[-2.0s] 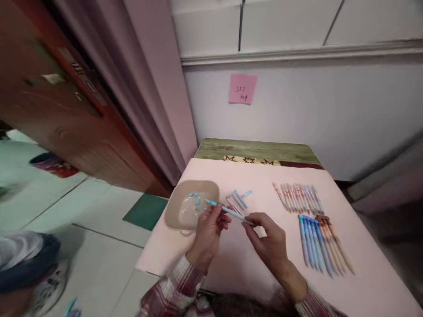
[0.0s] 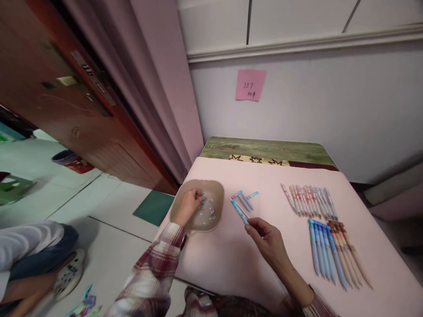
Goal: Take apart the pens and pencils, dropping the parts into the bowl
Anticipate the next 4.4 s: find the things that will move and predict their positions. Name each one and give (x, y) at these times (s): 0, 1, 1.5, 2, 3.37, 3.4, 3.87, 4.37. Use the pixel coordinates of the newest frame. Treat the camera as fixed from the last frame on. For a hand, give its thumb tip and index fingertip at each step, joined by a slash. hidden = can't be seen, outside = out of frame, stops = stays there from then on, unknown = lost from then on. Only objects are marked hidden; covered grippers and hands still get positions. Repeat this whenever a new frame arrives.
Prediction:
light blue pen: (243, 216) (254, 223) (254, 222) (256, 231) (310, 235) (310, 235) (310, 246) (310, 246)
small blue pen push button: hidden (227, 206) (228, 207) (234, 221) hidden hidden hidden hidden
left hand: (208, 199)/(204, 198) (224, 209)/(226, 211) (224, 210)/(227, 212) (237, 225)/(237, 222) (249, 254)/(249, 250) (249, 254)/(249, 251) (248, 257)/(248, 253) (240, 245)/(239, 242)
right hand: (247, 226)/(245, 225) (260, 228)/(254, 224) (260, 228)/(255, 225) (267, 237)/(261, 235) (312, 249)/(314, 251) (312, 249)/(314, 251) (261, 211)/(259, 213) (259, 209)/(258, 209)

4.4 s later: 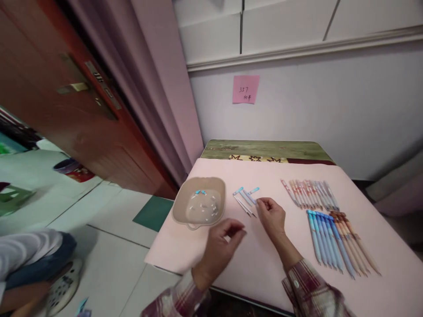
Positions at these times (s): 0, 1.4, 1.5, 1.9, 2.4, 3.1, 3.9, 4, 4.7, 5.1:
right hand: (260, 201)/(259, 202) (259, 203)/(258, 205) (259, 203)/(258, 205) (259, 204)/(259, 205) (263, 201)/(261, 201) (253, 207)/(257, 211) (257, 201)/(257, 201) (257, 201)/(257, 201) (255, 210)/(255, 212) (252, 209)/(253, 211)

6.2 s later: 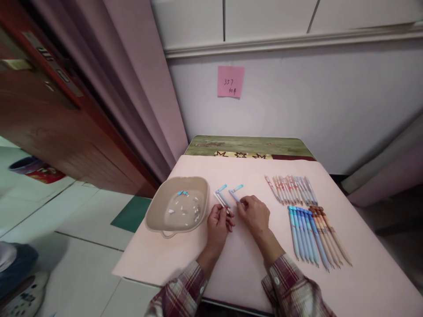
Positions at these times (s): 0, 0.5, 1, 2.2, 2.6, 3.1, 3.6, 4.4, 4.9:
white ink refill: (223, 204) (224, 204) (224, 205) (225, 203) (205, 184) (206, 185) (219, 189) (226, 202) hidden
light blue pen lower barrel: (235, 198) (237, 197) hidden (239, 196) (239, 203) (234, 205) (233, 204) (234, 213) (235, 206)
left hand: (227, 207)/(227, 210) (230, 210)/(229, 209) (227, 208)/(228, 211) (231, 206)/(229, 210) (213, 185)/(210, 188) (217, 188)/(212, 191) (229, 192)/(224, 194) (233, 199)/(227, 198) (193, 194)/(190, 193)

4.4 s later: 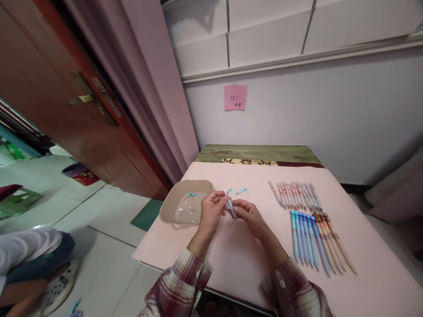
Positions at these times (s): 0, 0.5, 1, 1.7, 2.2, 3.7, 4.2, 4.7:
light blue pen lower barrel: (231, 208) (235, 204) (233, 206) (234, 206) (234, 206) (232, 207) (232, 207) (241, 210)
small white pen click piece: hidden hidden hidden hidden hidden (200, 189) (213, 190) (210, 196)
left hand: (230, 196)/(226, 196) (198, 190)/(196, 190) (182, 203)/(183, 204) (196, 208)/(190, 209) (177, 196)/(180, 196) (200, 185)/(199, 185) (211, 188)/(209, 188) (210, 195)/(208, 192)
right hand: (235, 208)/(230, 206) (236, 205)/(233, 203) (233, 206)/(230, 205) (233, 205)/(231, 205) (234, 205)/(231, 204) (231, 207)/(230, 205) (233, 206)/(228, 206) (248, 202)/(248, 202)

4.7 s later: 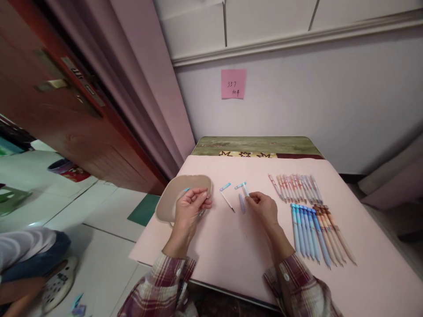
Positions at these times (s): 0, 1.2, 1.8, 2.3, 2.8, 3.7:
blue pen upper barrel with clip: (241, 185) (233, 192) (213, 218) (208, 225) (212, 225) (181, 208)
small white pen click piece: (208, 194) (199, 201) (205, 212) hidden hidden hidden
left hand: (209, 193)/(206, 190) (197, 198)/(199, 197) (203, 210)/(205, 208) (197, 221)/(201, 219) (207, 232)/(208, 222) (181, 212)/(181, 209)
right hand: (248, 198)/(248, 198) (234, 196)/(233, 195) (214, 228)/(214, 226) (209, 235)/(209, 232) (209, 240)/(210, 232) (236, 218)/(235, 218)

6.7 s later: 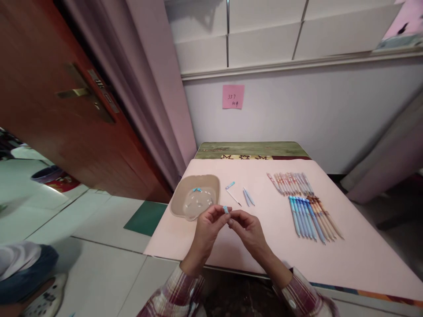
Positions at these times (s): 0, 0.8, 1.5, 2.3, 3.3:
light blue pen lower barrel: (247, 198) (248, 198) (243, 208) (240, 217) (238, 218)
blue pen upper barrel with clip: (227, 210) (215, 210) (220, 209) (212, 208) (213, 207)
left hand: (229, 213)/(227, 209) (216, 207)/(215, 206) (219, 209)/(218, 209) stops
right hand: (228, 221)/(225, 219) (255, 200)/(256, 200) (251, 210)/(250, 209) (243, 220)/(245, 217) (243, 222)/(243, 220)

